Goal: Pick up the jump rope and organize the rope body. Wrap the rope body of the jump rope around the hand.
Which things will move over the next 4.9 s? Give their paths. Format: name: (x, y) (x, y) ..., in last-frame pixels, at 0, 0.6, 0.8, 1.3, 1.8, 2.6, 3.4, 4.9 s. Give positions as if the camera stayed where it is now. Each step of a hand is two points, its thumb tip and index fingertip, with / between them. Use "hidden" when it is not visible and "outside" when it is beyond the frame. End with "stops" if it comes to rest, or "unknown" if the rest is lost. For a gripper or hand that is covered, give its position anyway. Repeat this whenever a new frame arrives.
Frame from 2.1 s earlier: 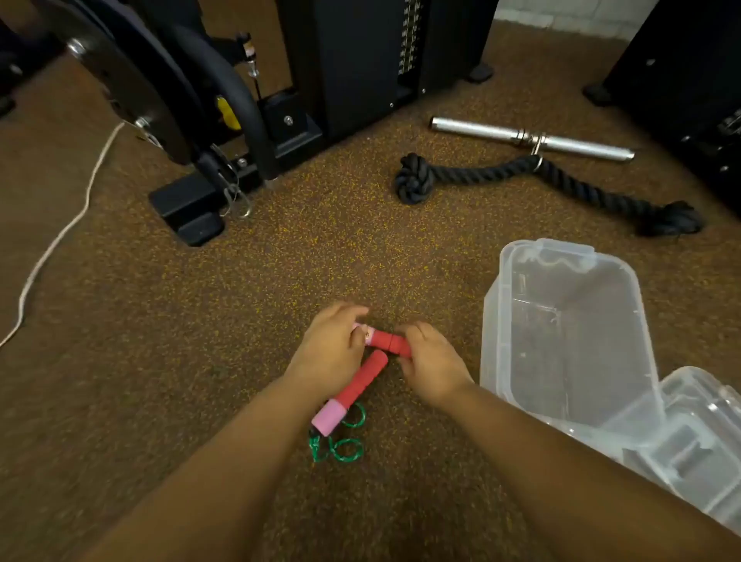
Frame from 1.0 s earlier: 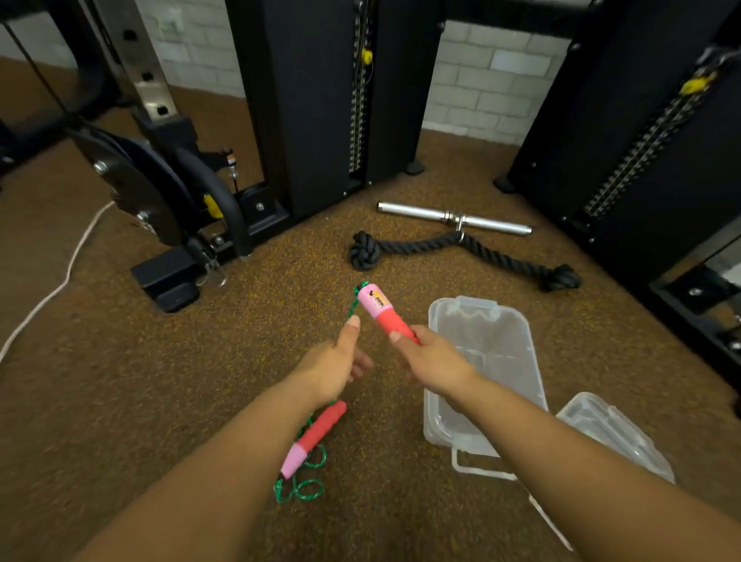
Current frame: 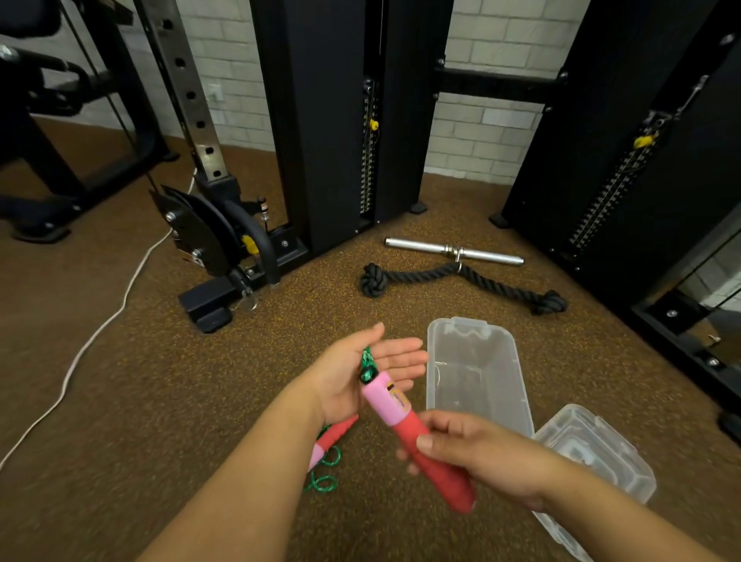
green jump rope with red and pink handles: (384, 396) (387, 418) (392, 435) (376, 437) (382, 427) (404, 441) (386, 409) (385, 383)
left hand: (384, 323)/(424, 352) (414, 329)/(453, 352) (442, 361)/(481, 399) (423, 352)/(460, 395) (380, 309)/(435, 337) (460, 350)/(462, 404) (393, 299)/(441, 392) (387, 295)/(436, 385)
right hand: (413, 442)/(395, 436) (411, 468)/(401, 429) (446, 394)/(422, 350) (447, 357)/(437, 365) (405, 423)/(419, 432) (448, 328)/(441, 346) (437, 346)/(427, 369) (420, 343)/(412, 369)

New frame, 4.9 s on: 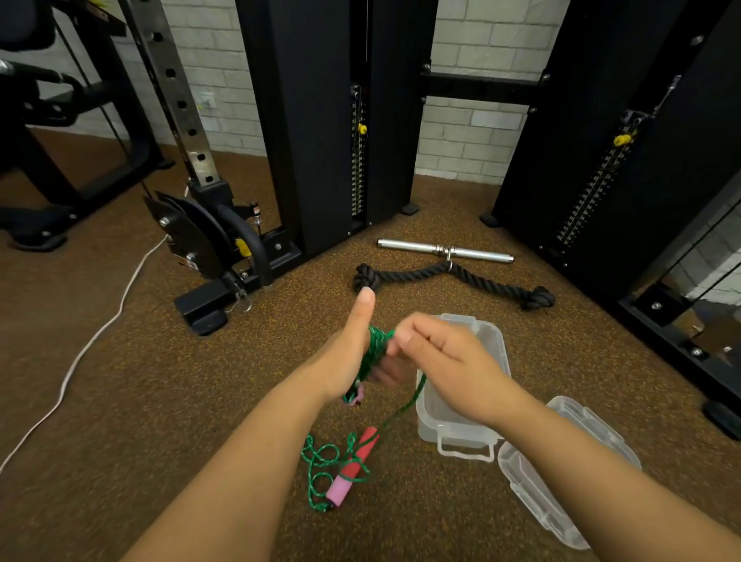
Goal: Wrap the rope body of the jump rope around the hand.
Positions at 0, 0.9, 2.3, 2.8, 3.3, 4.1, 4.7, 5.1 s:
green jump rope with red and pink handles: (365, 371) (346, 368) (380, 372) (378, 361) (370, 390) (381, 355) (380, 398) (381, 396)
left hand: (365, 288)/(414, 372) (334, 262)/(328, 307) (342, 257)/(436, 312) (368, 284)/(423, 356) (412, 304)/(421, 358) (375, 280)/(421, 334) (399, 272)/(392, 351) (421, 327)/(417, 354)
right hand: (396, 332)/(389, 357) (429, 362)/(413, 360) (409, 358)/(411, 383) (403, 334)/(396, 359) (422, 319)/(407, 331) (398, 346)/(390, 369) (412, 318)/(394, 322) (404, 342)/(398, 352)

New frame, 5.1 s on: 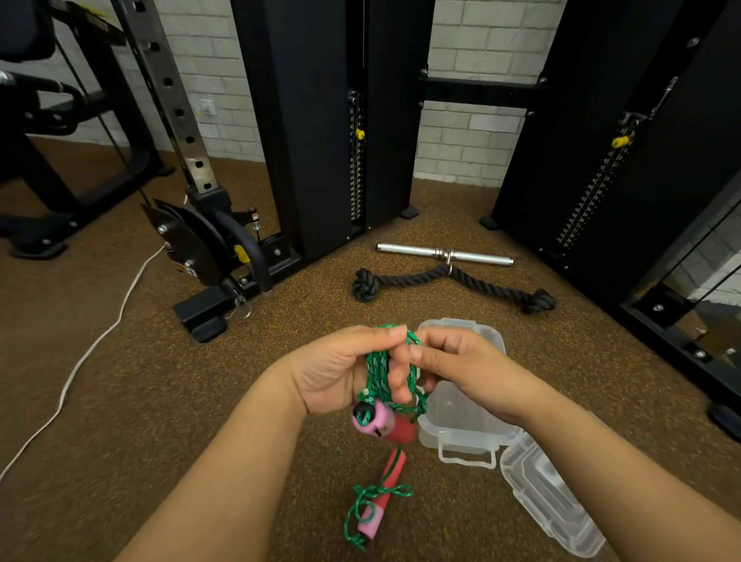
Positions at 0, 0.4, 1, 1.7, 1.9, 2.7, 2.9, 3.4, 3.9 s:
green jump rope with red and pink handles: (377, 406) (377, 395) (380, 394) (380, 375) (390, 357) (371, 347) (364, 345) (334, 326) (334, 318)
left hand: (417, 336)/(414, 362) (419, 341)/(433, 354) (397, 287)/(397, 346) (410, 310)/(403, 339) (396, 291)/(397, 329) (360, 275)/(397, 271) (368, 286)/(383, 265) (321, 268)/(324, 245) (310, 266)/(318, 248)
right hand: (401, 350)/(396, 360) (404, 341)/(399, 354) (405, 352)/(395, 355) (431, 330)/(432, 345) (423, 328)/(427, 349) (415, 360)/(398, 359) (398, 366)/(383, 361) (416, 350)/(400, 342) (411, 370)/(404, 342)

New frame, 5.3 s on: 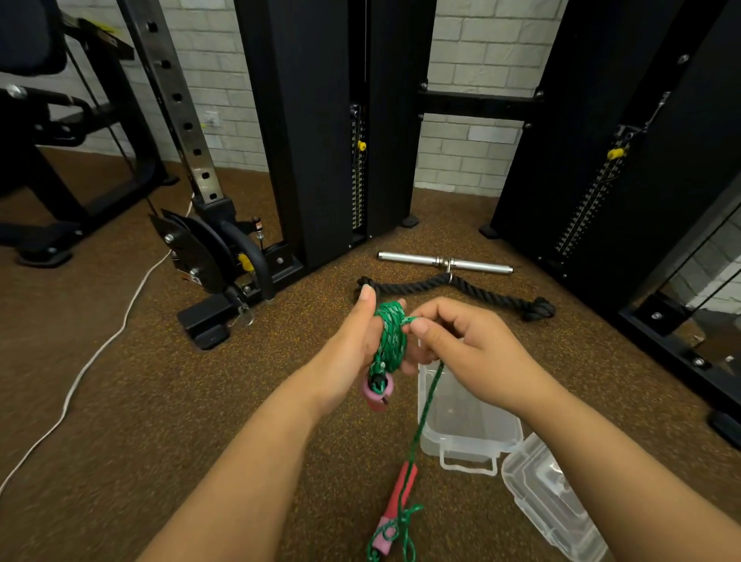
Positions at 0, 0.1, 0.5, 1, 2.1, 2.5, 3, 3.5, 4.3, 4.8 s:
green jump rope with red and pink handles: (386, 362) (389, 371) (389, 382) (370, 367) (395, 379) (381, 375) (367, 359) (383, 351) (343, 337) (341, 330)
left hand: (372, 287)/(422, 315) (383, 294)/(433, 334) (421, 345)/(445, 345) (392, 305)/(425, 300) (382, 296)/(441, 366) (405, 315)/(443, 333) (356, 278)/(398, 281) (381, 302)/(399, 370) (332, 269)/(360, 276) (324, 263)/(352, 266)
right hand: (411, 324)/(405, 334) (413, 322)/(414, 329) (430, 316)/(415, 318) (409, 345)/(399, 303) (425, 314)/(417, 327) (425, 331)/(402, 331) (405, 341)/(399, 367) (404, 334)/(398, 356) (425, 365)/(404, 361) (433, 383)/(432, 377)

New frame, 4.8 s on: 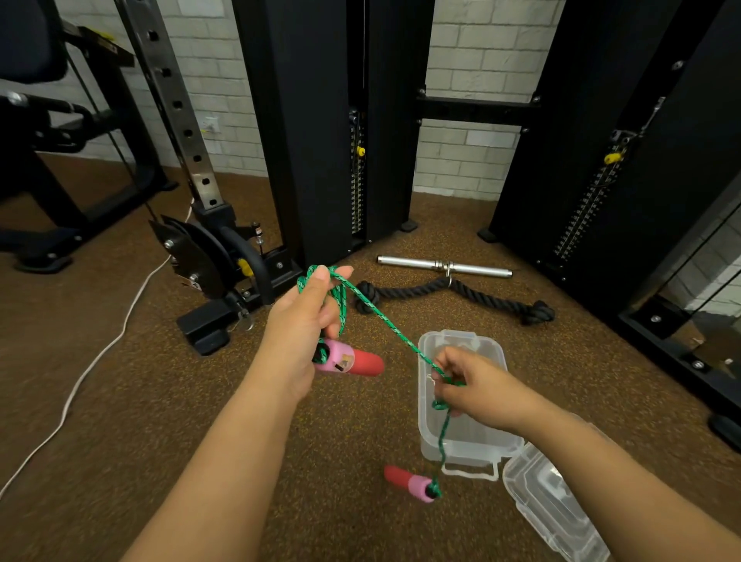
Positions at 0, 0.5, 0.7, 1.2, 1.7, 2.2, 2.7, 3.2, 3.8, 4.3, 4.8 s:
green jump rope with red and pink handles: (342, 336) (359, 357) (371, 358) (383, 363) (376, 340) (380, 356) (393, 377) (368, 354) (366, 345) (340, 329) (318, 324)
left hand: (324, 269)/(352, 272) (364, 283)/(392, 297) (382, 291)/(413, 322) (371, 284)/(417, 322) (334, 274)/(401, 282) (393, 294)/(418, 329) (421, 358)/(427, 377) (365, 287)/(377, 319) (342, 273)/(380, 281) (315, 271)/(349, 269) (280, 266)/(314, 260)
right hand: (434, 389)/(432, 382) (431, 370)/(425, 340) (403, 351)/(391, 325) (419, 335)/(405, 357) (391, 371)/(405, 388) (422, 338)/(414, 334) (438, 336)/(428, 316) (429, 345)/(416, 356) (421, 336)/(429, 376) (430, 356)/(414, 373) (429, 358)/(418, 355)

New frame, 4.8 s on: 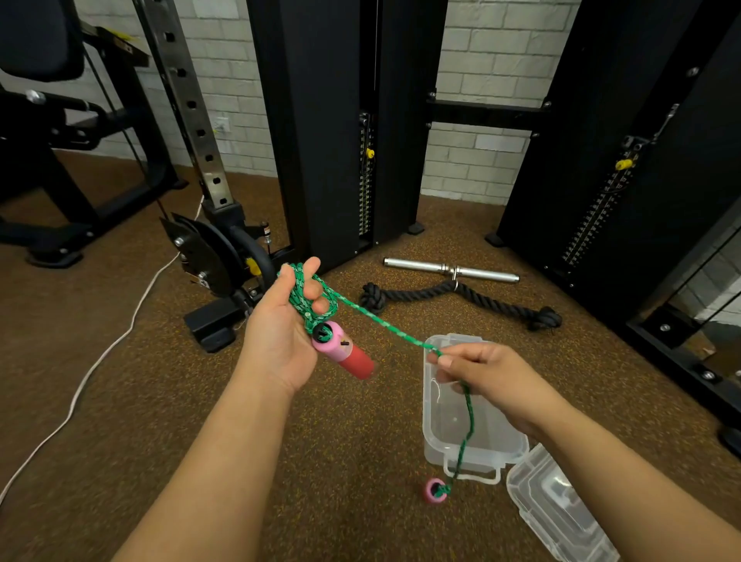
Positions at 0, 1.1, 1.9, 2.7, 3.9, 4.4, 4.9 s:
green jump rope with red and pink handles: (326, 324) (367, 345) (399, 393) (381, 350) (372, 344) (407, 364) (400, 387)
left hand: (290, 266)/(324, 261) (349, 280)/(388, 282) (438, 351)/(459, 368) (370, 292)/(407, 339) (385, 301)/(394, 301) (408, 309)/(406, 368) (432, 327)/(418, 396)
right hand: (437, 361)/(425, 358) (410, 366)/(407, 382) (456, 309)/(442, 333) (394, 366)/(395, 391) (396, 382)/(400, 368) (407, 377)/(402, 351) (409, 412)/(386, 363)

